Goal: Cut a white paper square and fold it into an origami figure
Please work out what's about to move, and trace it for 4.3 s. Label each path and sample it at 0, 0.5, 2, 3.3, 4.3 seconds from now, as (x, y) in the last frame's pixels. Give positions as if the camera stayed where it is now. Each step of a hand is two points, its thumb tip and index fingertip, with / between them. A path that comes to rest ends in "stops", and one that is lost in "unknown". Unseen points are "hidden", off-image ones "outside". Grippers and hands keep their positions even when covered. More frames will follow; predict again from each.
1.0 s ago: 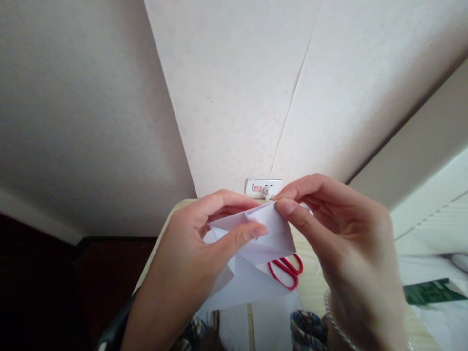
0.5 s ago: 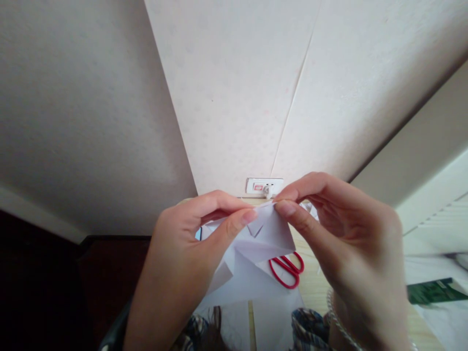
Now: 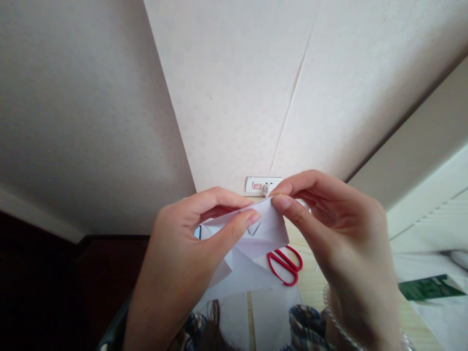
folded white origami paper: (246, 244) (250, 246) (256, 245) (265, 247) (262, 161)
right hand: (270, 195)/(272, 206) (264, 201)/(269, 208) (267, 206)/(274, 223) (258, 226)/(263, 239) unknown

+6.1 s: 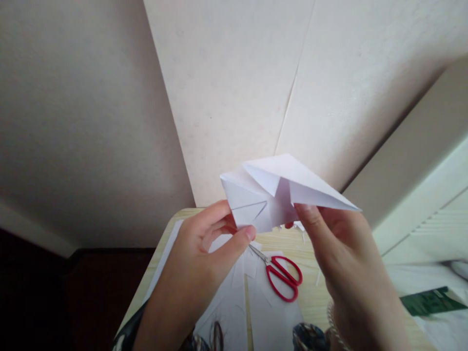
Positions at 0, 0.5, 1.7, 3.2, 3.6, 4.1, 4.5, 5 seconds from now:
folded white origami paper: (272, 193) (268, 198) (232, 203) (234, 211) (239, 215) (243, 220) stops
left hand: (259, 223)/(260, 217) (260, 223)/(259, 218) (242, 205)/(239, 194) (244, 206)/(239, 202) (248, 212)/(244, 210) (257, 223)/(250, 210) (256, 221)/(248, 204) (258, 219)/(253, 205)
right hand: (292, 194)/(285, 211) (278, 209)/(276, 199) (281, 243)/(262, 203) (273, 233)/(266, 188) (275, 225)/(264, 225) (271, 216)/(273, 220) (268, 221)/(263, 193) (270, 214)/(266, 212)

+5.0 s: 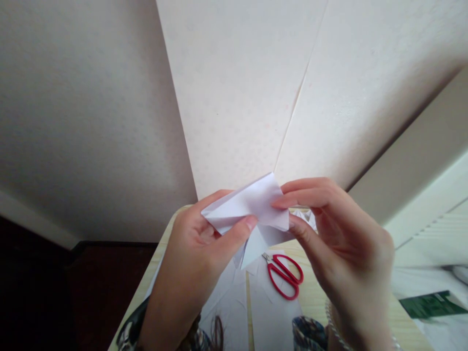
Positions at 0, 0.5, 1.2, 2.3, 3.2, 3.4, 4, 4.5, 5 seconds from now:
folded white origami paper: (252, 215) (258, 223) (261, 225) (264, 229) (267, 241) (266, 242) (267, 245) (260, 238) (255, 242)
left hand: (265, 217)/(261, 203) (267, 225)/(263, 227) (271, 232)/(269, 213) (266, 228)/(268, 226) (269, 230)/(272, 231) (269, 231)/(273, 230) (270, 229)/(271, 237) (257, 219)/(261, 219) (244, 217)/(253, 227)
right hand: (279, 212)/(275, 209) (277, 208)/(282, 210) (277, 208)/(280, 212) (272, 209)/(280, 209) (265, 209)/(270, 217) (265, 212)/(273, 220) (266, 210)/(270, 221) (264, 217)/(281, 239) (258, 222)/(262, 239)

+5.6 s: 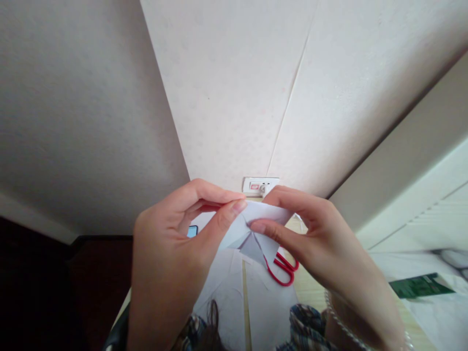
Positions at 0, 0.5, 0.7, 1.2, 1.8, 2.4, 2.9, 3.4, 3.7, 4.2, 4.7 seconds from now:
folded white origami paper: (253, 230) (262, 236) (260, 217) (267, 212) (253, 195) (240, 180) (233, 184) (228, 191) (226, 192) (228, 193) (223, 190)
left hand: (238, 199)/(244, 207) (246, 206)/(250, 216) (247, 211)/(250, 207) (265, 230)/(263, 199) (248, 168)/(231, 166) (257, 205)/(240, 168) (241, 188)/(237, 183) (237, 191)/(236, 183) (238, 195)/(236, 183) (243, 198)/(236, 190) (238, 189)/(231, 191)
right hand: (245, 220)/(262, 231) (258, 212)/(270, 232) (264, 203)/(265, 211) (269, 203)/(260, 192) (318, 180)/(313, 193) (270, 191)/(276, 191) (274, 206)/(255, 200) (263, 224)/(246, 214) (263, 235)/(238, 216) (264, 240)/(233, 225) (277, 223)/(241, 226)

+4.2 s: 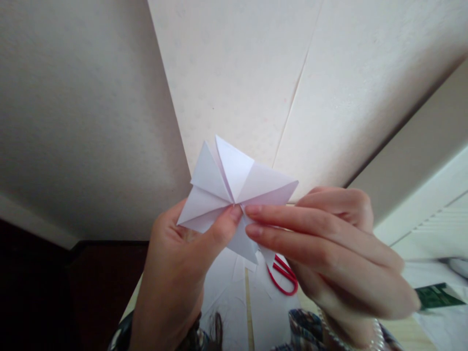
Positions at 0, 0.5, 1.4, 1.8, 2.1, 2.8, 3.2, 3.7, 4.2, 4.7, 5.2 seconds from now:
folded white origami paper: (235, 203) (230, 200) (238, 205) (227, 214) (221, 210) (227, 221) (235, 228) (233, 234) (232, 235) (232, 234) (234, 242)
left hand: (250, 207)/(243, 199) (245, 198)/(238, 201) (254, 217)/(242, 197) (247, 214)/(225, 176) (241, 208)/(215, 170) (239, 223)/(229, 211) (247, 231)/(240, 225) (250, 227)/(240, 233) (248, 225)/(233, 236) (247, 223)/(230, 235) (255, 225)/(246, 228)
right hand: (271, 249)/(241, 234) (283, 232)/(248, 235) (270, 212)/(273, 236) (259, 217)/(260, 235) (249, 227)/(256, 234) (258, 220)/(263, 235) (257, 219)/(266, 230) (259, 220)/(264, 232) (260, 221)/(263, 228) (255, 223)/(272, 239) (260, 217)/(276, 239)

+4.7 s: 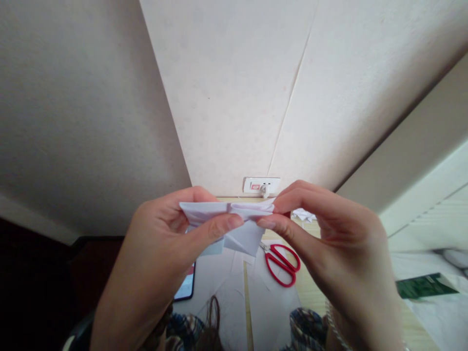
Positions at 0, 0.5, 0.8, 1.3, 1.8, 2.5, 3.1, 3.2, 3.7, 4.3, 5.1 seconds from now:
folded white origami paper: (227, 226) (229, 234) (229, 234) (228, 234) (233, 233) (236, 231) (242, 225) (242, 226) (241, 227) (248, 229) (246, 222)
left hand: (243, 215)/(225, 228) (251, 217)/(242, 220) (250, 210)/(237, 234) (255, 213)/(238, 239) (253, 212)/(253, 226) (252, 215)/(242, 226) (265, 215)/(252, 189) (264, 215)/(250, 185) (261, 218)/(238, 174) (275, 226)/(249, 173) (255, 212)/(240, 186)
right hand: (251, 214)/(269, 231) (256, 209)/(274, 231) (253, 210)/(270, 233) (255, 211)/(270, 232) (261, 210)/(270, 235) (264, 206)/(272, 230) (270, 203)/(279, 230) (272, 202)/(281, 230) (270, 204)/(278, 231) (266, 204)/(274, 226) (293, 188)/(273, 207)

